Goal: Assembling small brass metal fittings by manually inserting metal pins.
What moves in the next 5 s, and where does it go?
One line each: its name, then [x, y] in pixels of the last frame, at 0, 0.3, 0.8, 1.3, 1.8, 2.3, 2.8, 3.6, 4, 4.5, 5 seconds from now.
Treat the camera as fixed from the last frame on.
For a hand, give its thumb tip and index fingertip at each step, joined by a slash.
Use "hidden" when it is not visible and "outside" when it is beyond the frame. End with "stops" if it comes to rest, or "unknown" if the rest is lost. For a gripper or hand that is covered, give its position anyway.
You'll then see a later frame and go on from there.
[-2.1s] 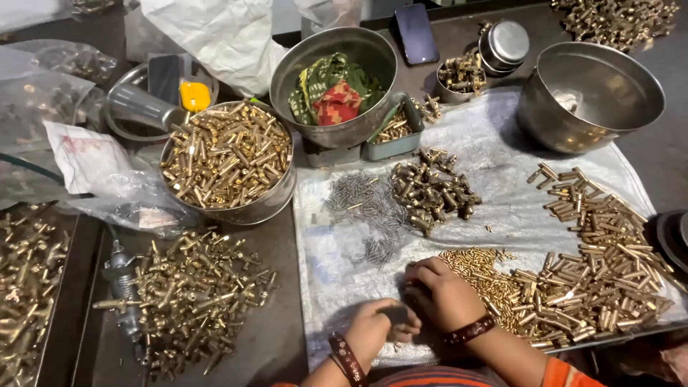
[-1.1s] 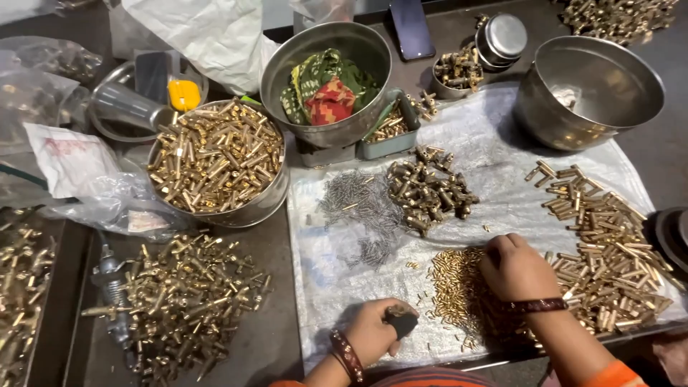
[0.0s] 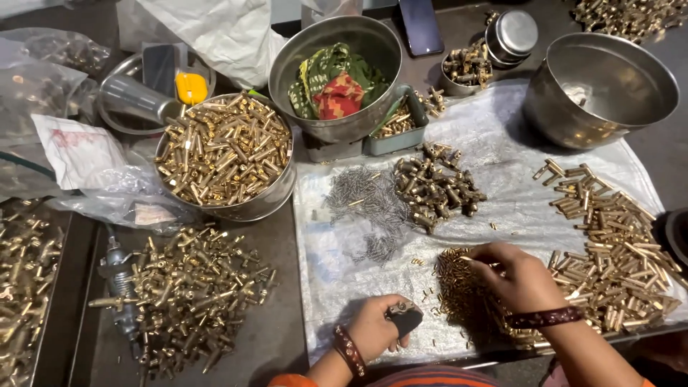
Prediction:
brass valve fitting: [401, 309] [399, 307] [395, 326] [391, 314] [385, 315] [390, 317] [385, 332] hidden hidden hidden hidden
brass valve fitting: hidden hidden hidden hidden hidden hidden hidden hidden [435, 255] [393, 305] [401, 320]
brass cylindrical pin: [467, 259] [408, 297] hidden hidden hidden hidden hidden hidden hidden hidden hidden
left hand: [409, 321]/[417, 316] [401, 323]/[411, 315] [403, 302]/[410, 313] [391, 290]/[405, 312] [380, 285]/[392, 298] [393, 288]/[402, 309] [397, 300]/[407, 314] [392, 313]/[398, 318] [401, 317]/[403, 328] [412, 316]/[406, 301] [416, 332]/[416, 323]
right hand: [475, 268]/[473, 259] [418, 293]/[409, 290] [413, 316]/[411, 310] [440, 298]/[432, 282] [402, 310]/[402, 300] [406, 299]/[408, 293] [448, 189]/[444, 180] [438, 286]/[443, 260] [444, 264]/[446, 251] [466, 297]/[457, 281] [478, 281]/[477, 268]

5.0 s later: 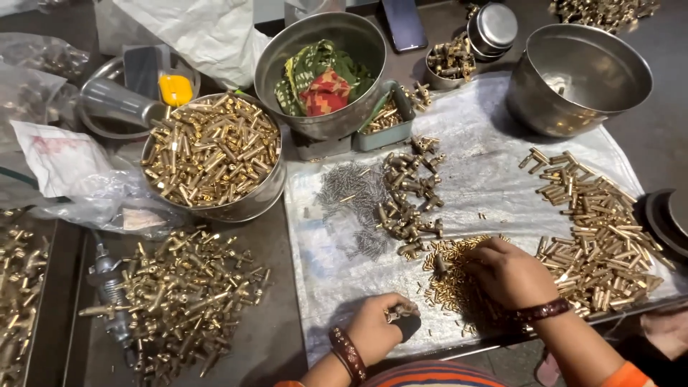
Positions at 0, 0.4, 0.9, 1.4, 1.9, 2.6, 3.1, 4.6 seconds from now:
brass valve fitting: [401, 312] [407, 303] [407, 314] [409, 317] [405, 311] [397, 322] [382, 313] hidden
left hand: [416, 323]/[416, 313] [406, 320]/[422, 300] [414, 329]/[423, 317] [414, 335]/[423, 322] [403, 331]/[414, 319] [402, 304]/[411, 313] [385, 282]/[394, 304] [380, 293]/[380, 285]
right hand: [474, 269]/[472, 258] [448, 281]/[442, 270] [427, 314]/[427, 306] [539, 244]/[550, 236] [423, 297]/[419, 289] [429, 279]/[425, 270] [420, 267]/[412, 259] [418, 305]/[411, 280]

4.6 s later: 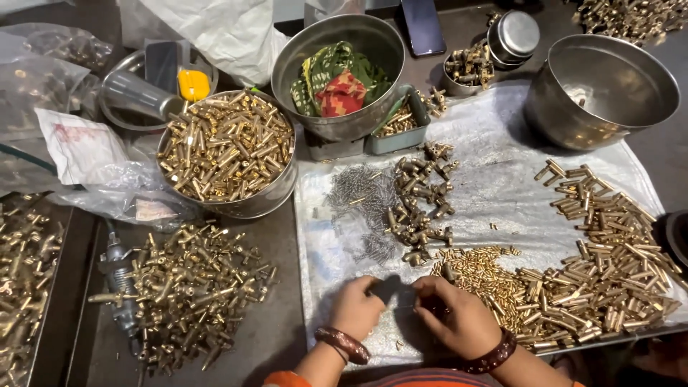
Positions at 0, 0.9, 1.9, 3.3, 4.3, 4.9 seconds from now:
brass valve fitting: [448, 273] [448, 273] hidden [365, 301] [360, 299] [358, 327]
left hand: [383, 298]/[384, 291] [365, 291]/[378, 296] [214, 284]/[191, 249] [373, 310]/[378, 298] [355, 312]/[376, 308] [357, 342]/[370, 340]
right hand: [422, 314]/[416, 288] [391, 308]/[392, 296] [460, 283]/[459, 265] [438, 286]/[426, 266] [426, 300]/[428, 287] [430, 310]/[436, 299]

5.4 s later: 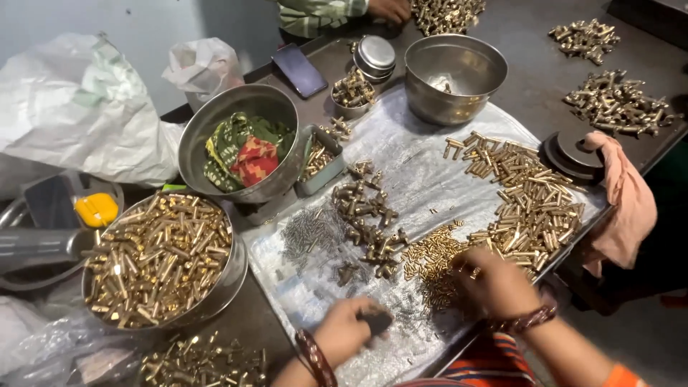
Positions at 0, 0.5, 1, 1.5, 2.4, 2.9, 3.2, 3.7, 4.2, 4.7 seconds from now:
brass valve fitting: [369, 316] [388, 339] [400, 309] [395, 310] [400, 314] [402, 316] [404, 316] [397, 320] [387, 320] [383, 317]
left hand: [379, 325]/[393, 312] [389, 354]/[406, 337] [399, 326]/[408, 308] [403, 330]/[413, 303] [395, 335]/[405, 312] [403, 331]/[407, 313] [407, 336]/[413, 321] [393, 301]/[408, 319] [384, 298]/[401, 322] [368, 295]/[390, 316]
right hand: [457, 274]/[456, 263] [453, 257]/[461, 253] [424, 292]/[416, 276] [428, 277]/[427, 271] [418, 295]/[409, 286] [416, 303]/[412, 291] [415, 304]/[409, 293] [439, 218]/[432, 211] [440, 213]/[442, 209] [402, 320]/[398, 311]

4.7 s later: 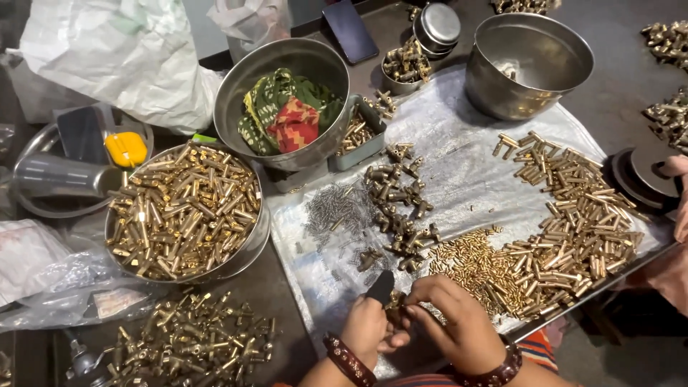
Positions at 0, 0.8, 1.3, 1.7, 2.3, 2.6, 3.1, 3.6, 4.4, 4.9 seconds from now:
brass valve fitting: hidden [433, 235] [389, 307] [377, 315] [397, 320] [394, 316] [399, 323] [398, 346] [373, 321] [371, 336]
left hand: [383, 279]/[401, 305] [399, 302]/[402, 329] [391, 325]/[401, 293] [376, 324]/[382, 302] [401, 339]/[414, 319] [409, 329]/[410, 318] [401, 344]/[414, 329] [403, 317]/[407, 341] [369, 291]/[389, 325] [371, 302]/[384, 324]
right hand: [416, 312]/[414, 303] [436, 249]/[433, 228] [404, 287]/[405, 272] [394, 297]/[392, 285] [436, 311]/[432, 300] [495, 291]/[499, 280] [424, 306]/[416, 301] [418, 333]/[407, 319] [424, 284]/[418, 271] [390, 331]/[385, 322]

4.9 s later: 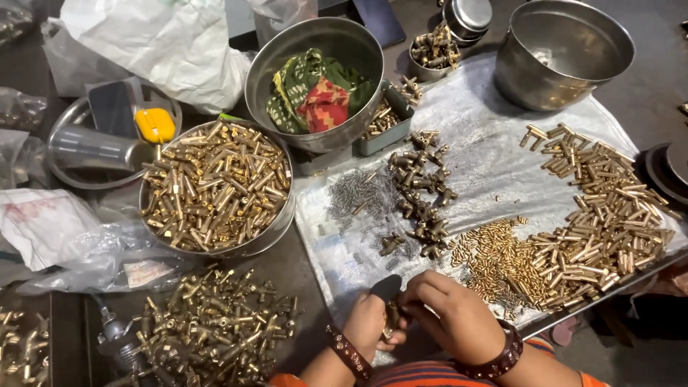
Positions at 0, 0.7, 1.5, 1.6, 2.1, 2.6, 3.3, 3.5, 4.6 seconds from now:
brass valve fitting: hidden hidden hidden hidden [380, 291] [385, 304] [392, 290] [394, 285] [400, 308]
left hand: [391, 284]/[403, 306] [407, 293]/[414, 317] [386, 282]/[396, 287] [384, 284]/[396, 289] [389, 296]/[396, 281] [400, 310]/[406, 288] [401, 301]/[396, 286] [403, 292]/[401, 281] [416, 317]/[417, 312]
right hand: [412, 311]/[408, 301] [434, 240]/[436, 227] [418, 264]/[415, 252] [425, 264]/[417, 248] [411, 271]/[411, 258] [402, 303]/[401, 292] [559, 209]/[563, 196] [536, 237]/[535, 225] [417, 291]/[408, 291]

